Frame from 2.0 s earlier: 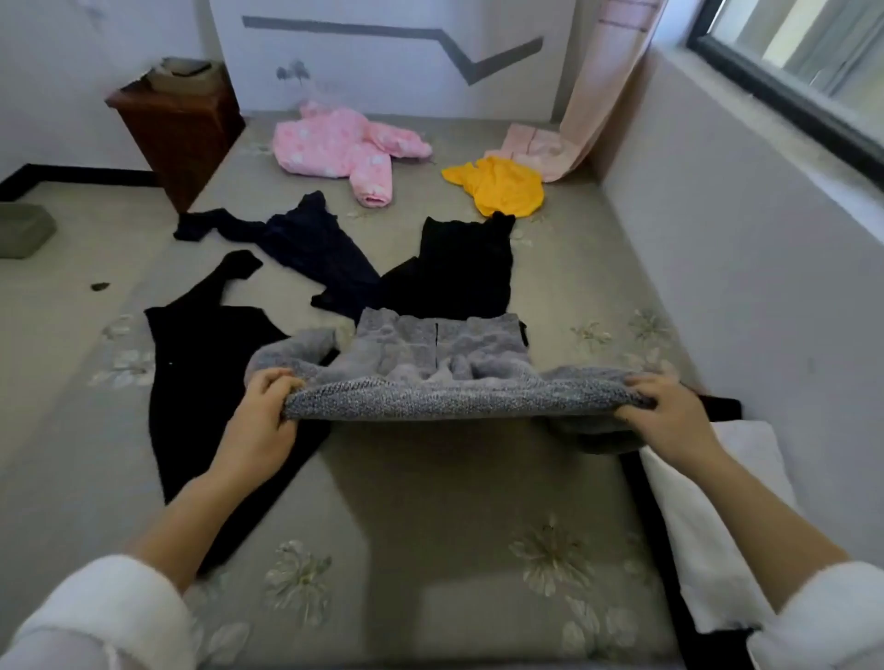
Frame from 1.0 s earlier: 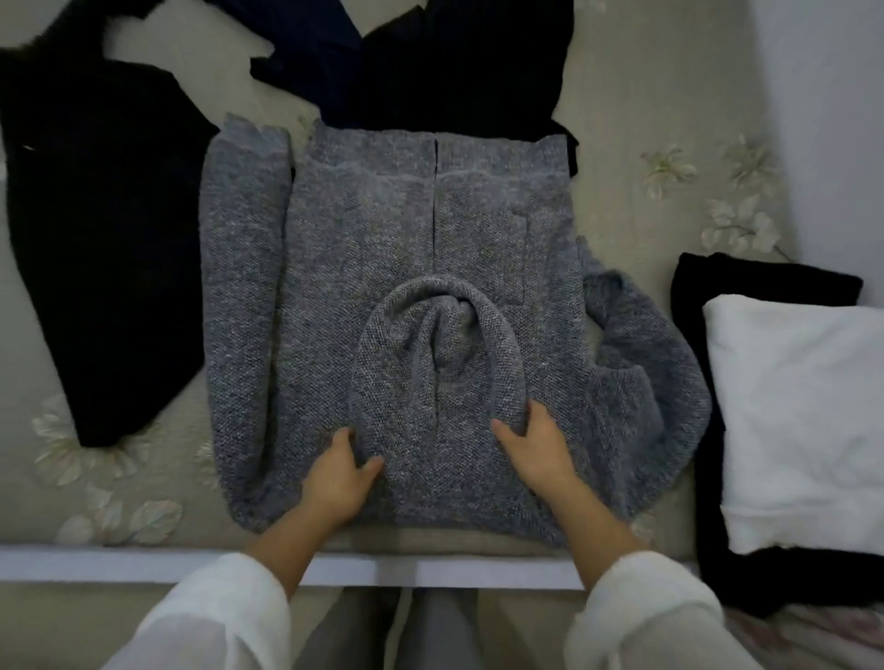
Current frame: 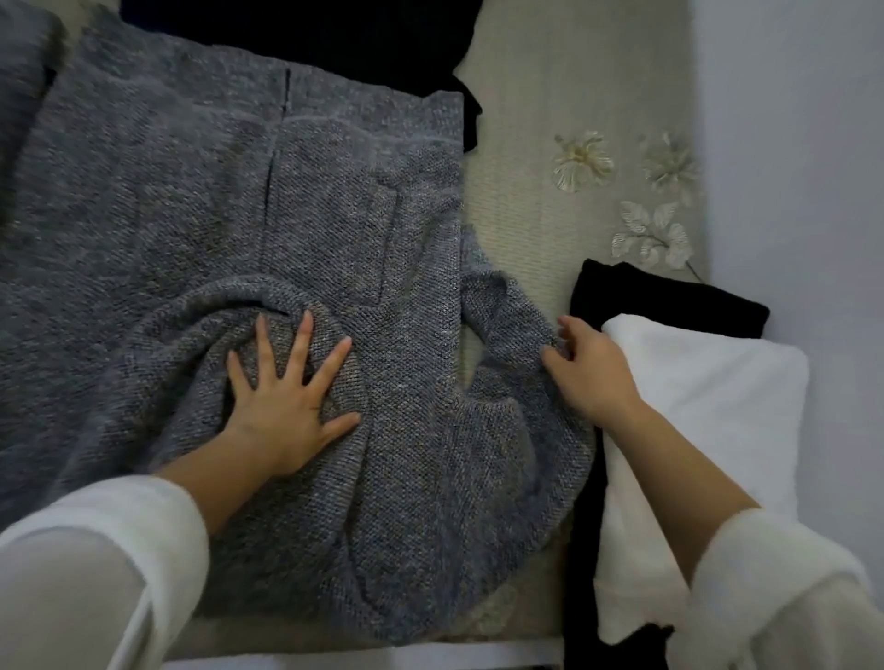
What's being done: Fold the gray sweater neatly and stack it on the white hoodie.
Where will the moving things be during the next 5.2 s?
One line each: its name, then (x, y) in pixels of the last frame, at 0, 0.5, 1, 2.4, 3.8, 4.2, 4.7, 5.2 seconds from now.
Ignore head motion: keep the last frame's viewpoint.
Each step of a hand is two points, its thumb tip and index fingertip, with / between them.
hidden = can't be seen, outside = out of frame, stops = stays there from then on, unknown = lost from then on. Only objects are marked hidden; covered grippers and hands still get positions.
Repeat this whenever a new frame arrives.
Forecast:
gray knit hooded sweater: (256, 304) (277, 307) (249, 322) (248, 340) (246, 348) (217, 343) (224, 321) (168, 313)
left hand: (366, 414)/(345, 334) (376, 413)/(346, 338) (368, 408)/(344, 332) (160, 173)/(157, 159) (407, 588)/(402, 632) (22, 374)/(42, 367) outside (95, 432)/(141, 363)
right hand: (545, 342)/(553, 321) (638, 257)/(652, 280) (468, 348)/(462, 355) (406, 394)/(433, 345) (443, 409)/(462, 361) (256, 392)/(282, 305) (124, 408)/(170, 295) (176, 252)/(210, 248)

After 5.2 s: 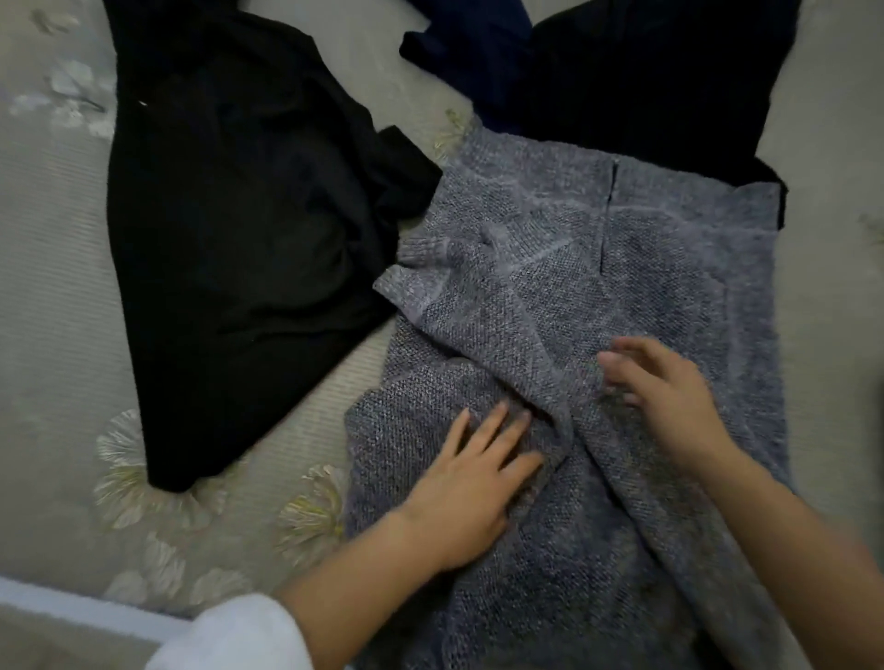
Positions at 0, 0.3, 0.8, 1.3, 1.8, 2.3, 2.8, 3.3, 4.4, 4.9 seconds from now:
gray knit hooded sweater: (573, 401) (572, 424) (575, 404) (584, 407) (597, 427) (608, 440) outside (663, 597) (625, 453) (614, 457)
left hand: (510, 495)/(542, 439) (448, 545)/(479, 457) (504, 539)/(552, 461) (531, 545)/(536, 476) (534, 607)/(536, 509) (515, 616)/(583, 574) outside (558, 486)/(575, 444) (476, 293)/(442, 270) (579, 437)/(549, 371)
right hand: (593, 351)/(599, 342) (460, 362)/(470, 273) (694, 299)/(673, 303) (685, 354)/(754, 321) (653, 504)/(668, 422) outside/(636, 587) outside (813, 549)/(763, 529) (789, 362)/(800, 371) (673, 445)/(673, 393)

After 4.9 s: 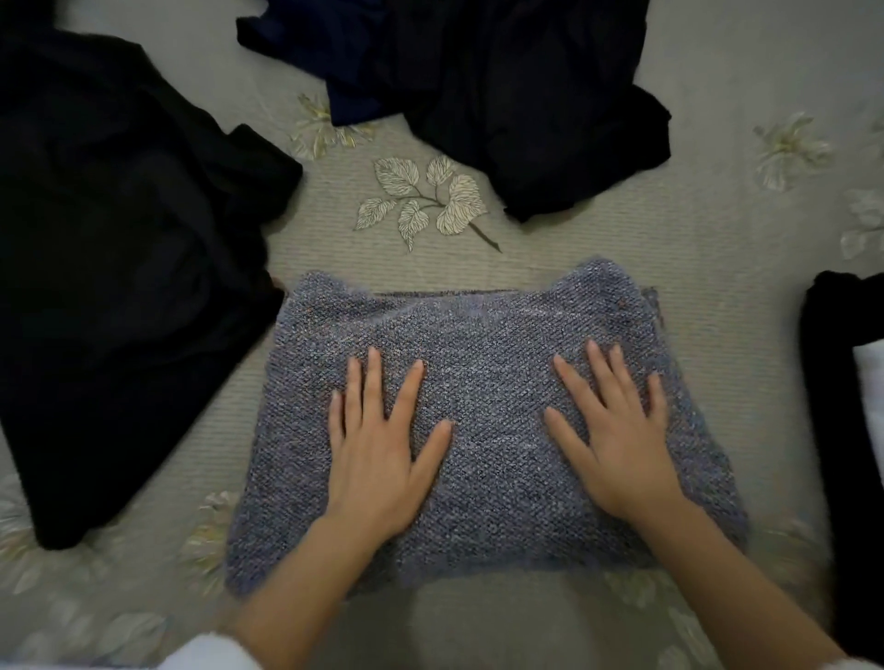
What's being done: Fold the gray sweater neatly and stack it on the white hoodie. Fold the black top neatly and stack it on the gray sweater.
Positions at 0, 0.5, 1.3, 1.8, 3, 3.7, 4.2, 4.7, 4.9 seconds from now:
gray knit hooded sweater: (483, 435) (479, 426) (570, 517) outside outside outside stops
left hand: (448, 421)/(416, 357) (353, 415)/(246, 370) (389, 471)/(379, 487) outside outside outside (484, 486)/(432, 419) (77, 445)/(74, 406) (33, 412)/(11, 378)
right hand: (548, 410)/(556, 354) (628, 402)/(694, 385) (819, 576)/(842, 567) outside outside outside (660, 557)/(690, 455) (261, 475)/(312, 407) (199, 406)/(250, 352)

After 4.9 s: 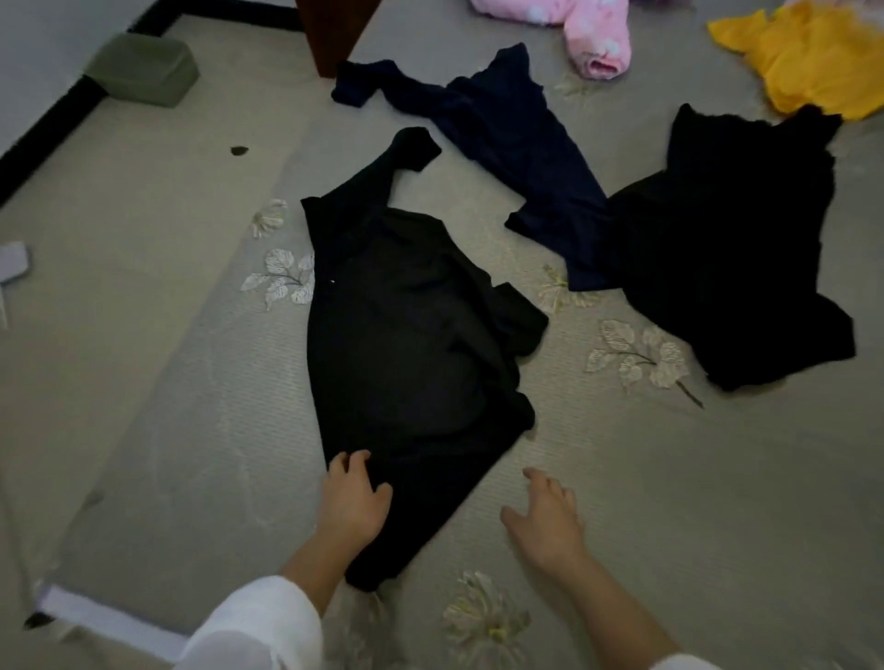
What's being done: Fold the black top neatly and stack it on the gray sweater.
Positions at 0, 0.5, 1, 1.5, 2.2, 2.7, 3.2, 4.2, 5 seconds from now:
black long-sleeved top: (412, 359) (407, 350) (410, 352) (641, 352) outside (697, 473) (690, 413) (526, 446) outside
left hand: (385, 479)/(361, 447) (358, 440)/(360, 444) (365, 392)/(367, 374) unknown
right hand: (503, 501)/(526, 462) (448, 462)/(456, 444) (544, 415)/(547, 429) unknown

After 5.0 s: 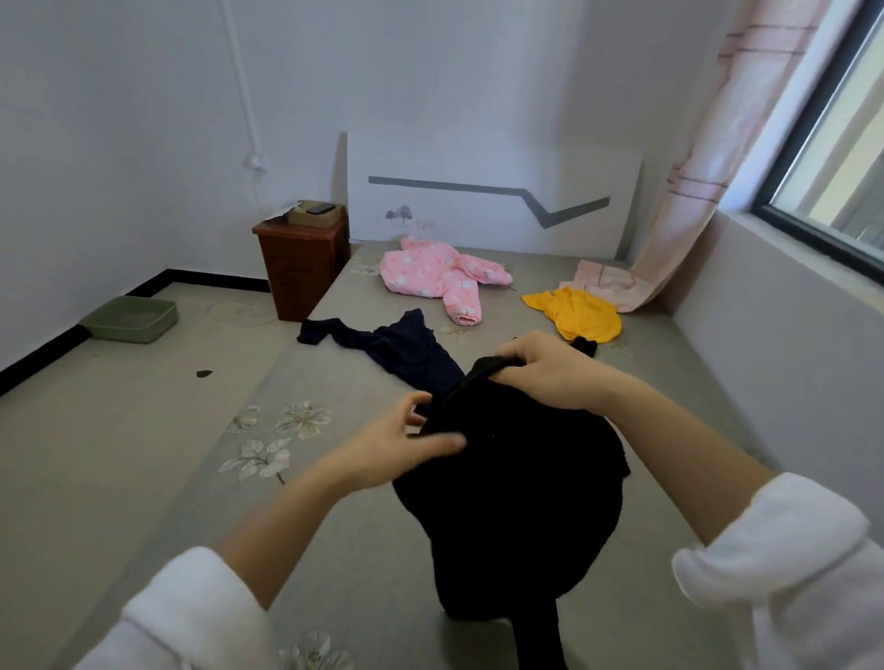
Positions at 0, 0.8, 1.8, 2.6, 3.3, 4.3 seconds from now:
black long-sleeved top: (511, 490) (544, 479) (519, 505) (475, 460) (474, 374) (413, 592)
left hand: (457, 432)/(443, 398) (466, 423)/(489, 422) (409, 401)/(423, 417) (360, 347)/(363, 358) (309, 364)/(330, 334) outside
right hand: (487, 373)/(480, 387) (556, 352)/(546, 369) (631, 444)/(639, 429) (654, 377)/(658, 384) (643, 388)/(647, 381) outside

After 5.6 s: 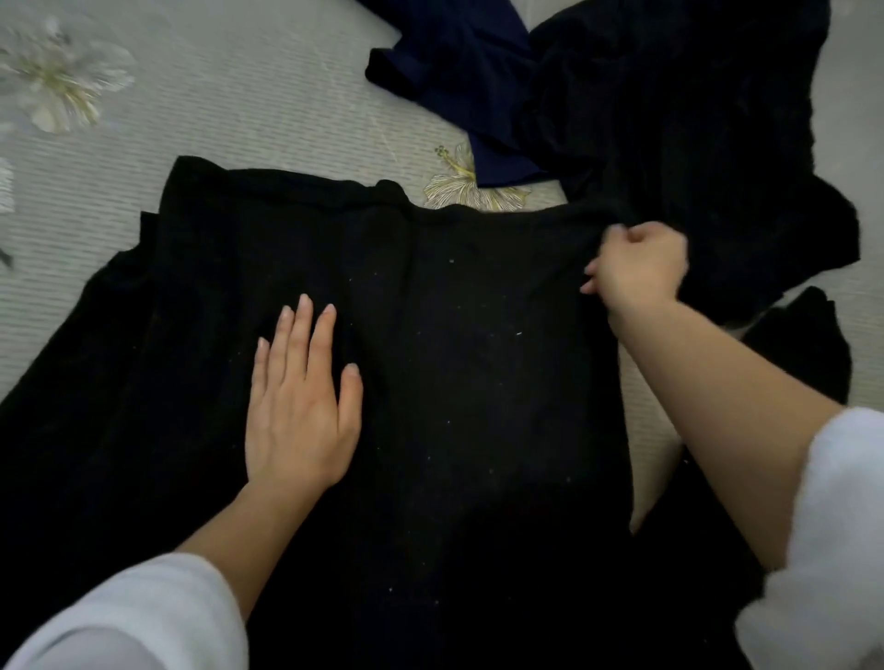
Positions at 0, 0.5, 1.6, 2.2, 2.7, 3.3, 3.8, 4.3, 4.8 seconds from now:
black long-sleeved top: (407, 456) (410, 470) (474, 599) outside (368, 600) (424, 611) (378, 582) (369, 564) (361, 543)
left hand: (351, 363)/(323, 307) (359, 365)/(331, 310) outside outside outside (492, 368)/(477, 330) (319, 392)/(304, 306) (273, 340)/(282, 293) (321, 394)/(326, 320)
right hand: (616, 232)/(603, 242) (694, 341)/(713, 298) outside outside outside outside outside (464, 609)/(480, 541) (378, 569)/(419, 476)

